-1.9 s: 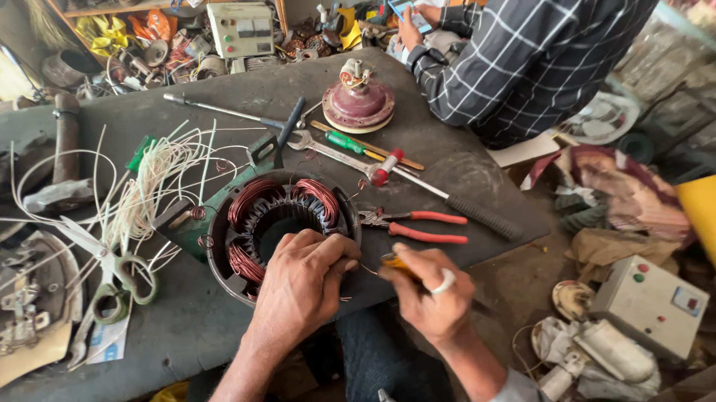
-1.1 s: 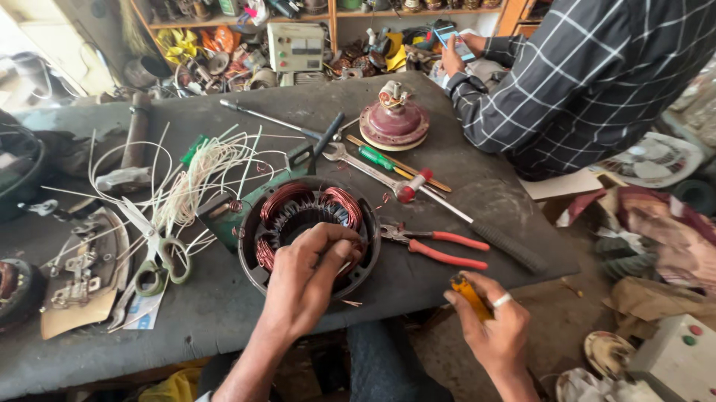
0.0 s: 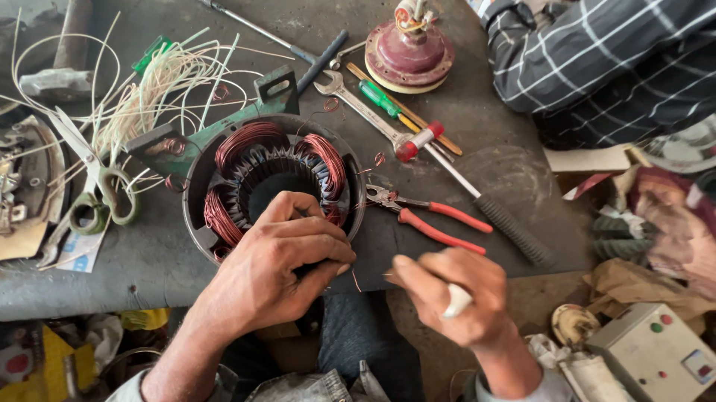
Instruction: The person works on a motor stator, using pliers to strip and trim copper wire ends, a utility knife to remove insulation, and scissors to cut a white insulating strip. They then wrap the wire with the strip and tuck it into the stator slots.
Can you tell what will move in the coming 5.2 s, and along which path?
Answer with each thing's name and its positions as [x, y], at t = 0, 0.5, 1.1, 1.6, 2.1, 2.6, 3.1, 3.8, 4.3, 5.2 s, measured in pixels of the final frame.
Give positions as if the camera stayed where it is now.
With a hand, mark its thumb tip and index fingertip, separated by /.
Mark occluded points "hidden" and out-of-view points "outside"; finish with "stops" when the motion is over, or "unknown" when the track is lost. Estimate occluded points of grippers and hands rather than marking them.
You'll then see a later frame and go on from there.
yellow-handled blade knife: [431, 288] [466, 315] [378, 340] [434, 319] [472, 127] [406, 124] stops
green-handled scissors: [94, 171] [94, 171] [94, 171] [94, 171] [94, 171] [94, 171] [94, 171] [77, 210] [194, 307] [219, 358]
left hand: [342, 272]/[350, 254] [304, 291]/[313, 280] [287, 315]/[290, 305] [265, 330]/[262, 318] [221, 367]/[221, 352] outside/[146, 392] outside outside outside outside
right hand: [393, 273]/[400, 263] [363, 333]/[380, 324] [344, 355]/[348, 301] [435, 339]/[433, 298] [540, 146]/[557, 143] [353, 324]/[361, 286] [348, 290]/[367, 263] [214, 398]/[218, 370] [135, 375]/[145, 371] outside

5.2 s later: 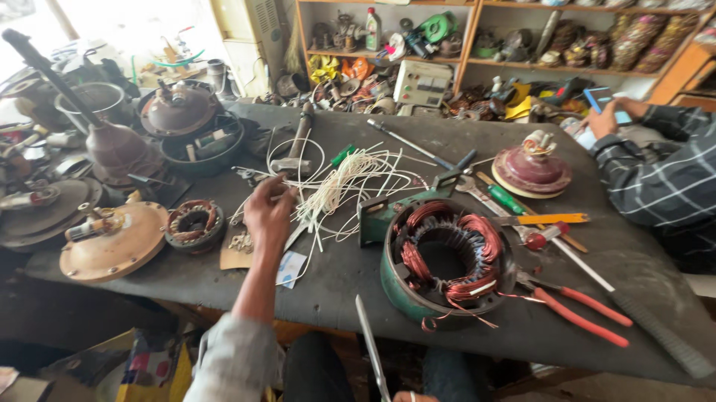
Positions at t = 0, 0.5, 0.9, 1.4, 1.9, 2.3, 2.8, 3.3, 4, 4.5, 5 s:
green-handled scissors: [380, 380] [341, 332] [338, 327] [331, 323] [321, 241] [326, 225] stops
short white insulating sleeve: hidden [304, 279] [303, 275] [299, 264] [262, 286] [398, 357] [609, 337] [594, 312] [552, 312] [558, 294] [558, 298]
white insulating sleeve length: hidden [338, 261] [340, 273] [355, 256] stops
left hand: [293, 190]/[288, 177] [307, 285]/[306, 278] [304, 280]/[303, 275] [292, 266]/[297, 262] [278, 291]/[268, 285] [401, 363]/[392, 338] [556, 303]/[558, 285] [568, 309]/[568, 297] [526, 308]/[542, 265] [537, 289]/[539, 276] [547, 279]/[544, 271]
right hand: [370, 397]/[362, 393] [341, 359]/[340, 369] [336, 352]/[336, 360] [322, 349]/[325, 363] [340, 277]/[345, 276] [412, 363]/[407, 347] [643, 337]/[630, 327] [628, 310]/[618, 301] [557, 308]/[567, 304] [556, 290]/[563, 285] [552, 287]/[561, 286]

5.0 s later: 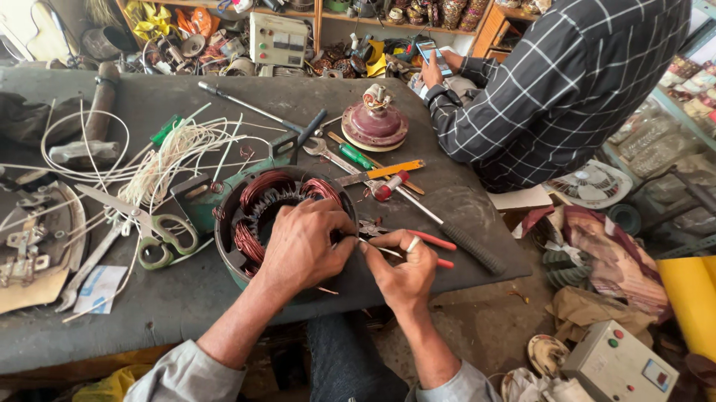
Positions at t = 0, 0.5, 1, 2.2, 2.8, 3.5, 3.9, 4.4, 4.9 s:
short white insulating sleeve: [383, 249] [380, 251] [378, 253] [333, 255] stops
left hand: [350, 240]/[349, 231] [350, 233]/[354, 225] [358, 251]/[370, 243] [305, 289]/[308, 277] [287, 295]/[292, 282] [275, 293]/[292, 277] [286, 291]/[292, 278] [289, 289]/[295, 278] [282, 296]/[291, 282]
right hand: [364, 244]/[372, 241] [365, 239]/[357, 223] [397, 259]/[389, 248] [321, 294]/[321, 281] [300, 298]/[307, 286] [305, 288]/[305, 291] [330, 284]/[315, 292] [327, 277]/[323, 281] [313, 288]/[319, 278]

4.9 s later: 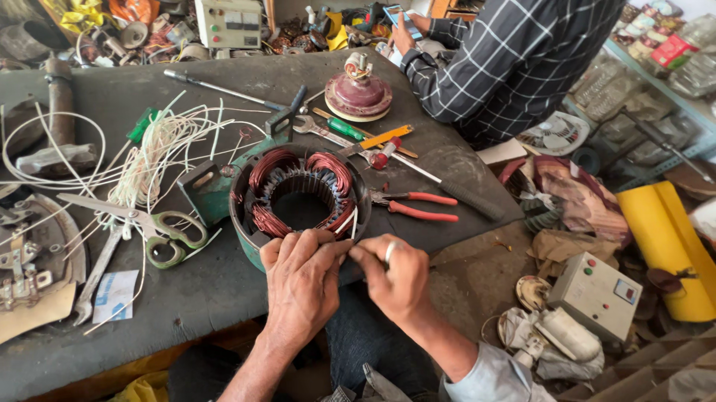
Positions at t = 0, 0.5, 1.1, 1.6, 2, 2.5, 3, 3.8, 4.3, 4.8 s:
red-handled pliers: [401, 203] [401, 203] [401, 203] [401, 203] [401, 203] [401, 203] [401, 203] [406, 217] [426, 257] [409, 264]
left hand: [339, 256]/[347, 241] [346, 251]/[345, 239] [348, 256]/[349, 242] [352, 259]/[355, 247] [356, 257]/[361, 246] [360, 254]/[365, 242] [360, 255]/[364, 240] [364, 240]/[366, 233] [374, 239]/[376, 236] [375, 244]/[379, 243]
right hand: [360, 247]/[363, 238] [361, 250]/[358, 234] [371, 238]/[366, 248] [373, 238]/[369, 235] [379, 249]/[372, 246] [372, 255]/[374, 242] [379, 252]/[376, 241] [426, 233]/[436, 218] [466, 273]/[472, 265] [460, 291]/[468, 279]

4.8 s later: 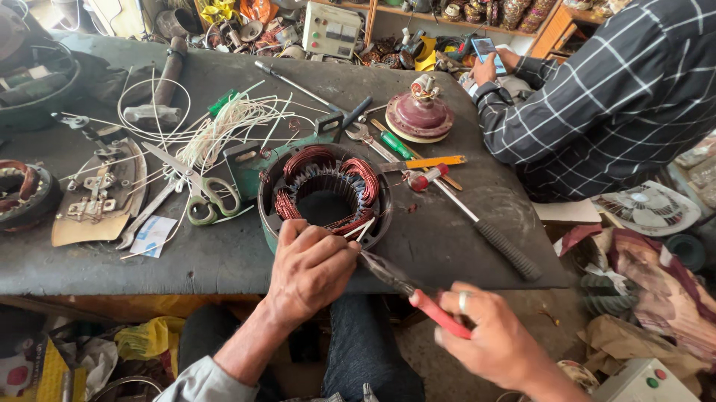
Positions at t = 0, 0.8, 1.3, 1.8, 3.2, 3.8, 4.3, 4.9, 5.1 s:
red-handled pliers: [414, 293] [419, 270] [435, 269] [418, 265] [416, 270] [431, 270] [416, 281] [425, 266] [417, 284]
left hand: [356, 251]/[356, 250] [343, 254]/[341, 245] [342, 245]/[340, 244] [340, 247]/[338, 246] [340, 244]/[340, 238] [336, 242]/[336, 237] [340, 239]/[338, 240] stops
right hand: [440, 331]/[453, 321] [441, 277]/[439, 275] [449, 276]/[471, 283] [427, 282]/[443, 274] [443, 300]/[437, 287] [454, 281]/[469, 297] [442, 313]/[446, 309] [454, 275]/[457, 273] [459, 300]/[459, 291]

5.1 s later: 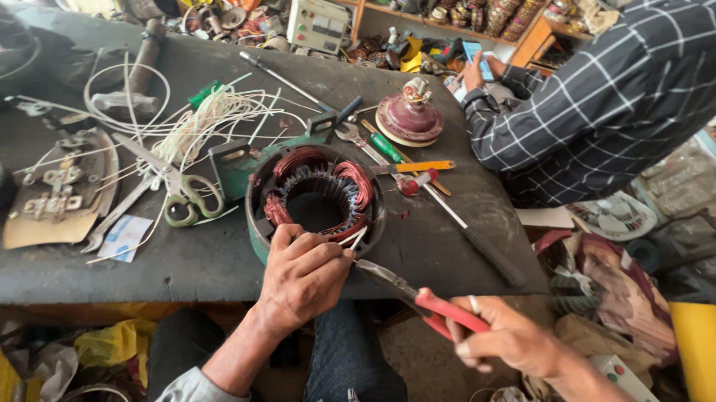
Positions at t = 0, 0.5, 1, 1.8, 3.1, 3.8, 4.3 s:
red-handled pliers: [418, 297] [428, 277] [438, 275] [420, 297] [364, 297] stops
left hand: [348, 257]/[351, 256] [350, 258]/[350, 259] [347, 256]/[349, 253] [352, 252]/[355, 251] [355, 266]/[359, 257] [363, 261]/[369, 251] [362, 258]/[366, 247]
right hand: [463, 316]/[464, 307] [468, 289]/[471, 292] [470, 283]/[484, 286] [471, 354]/[461, 343] [346, 343]/[350, 320] [338, 323]/[339, 297] [340, 321]/[344, 296]

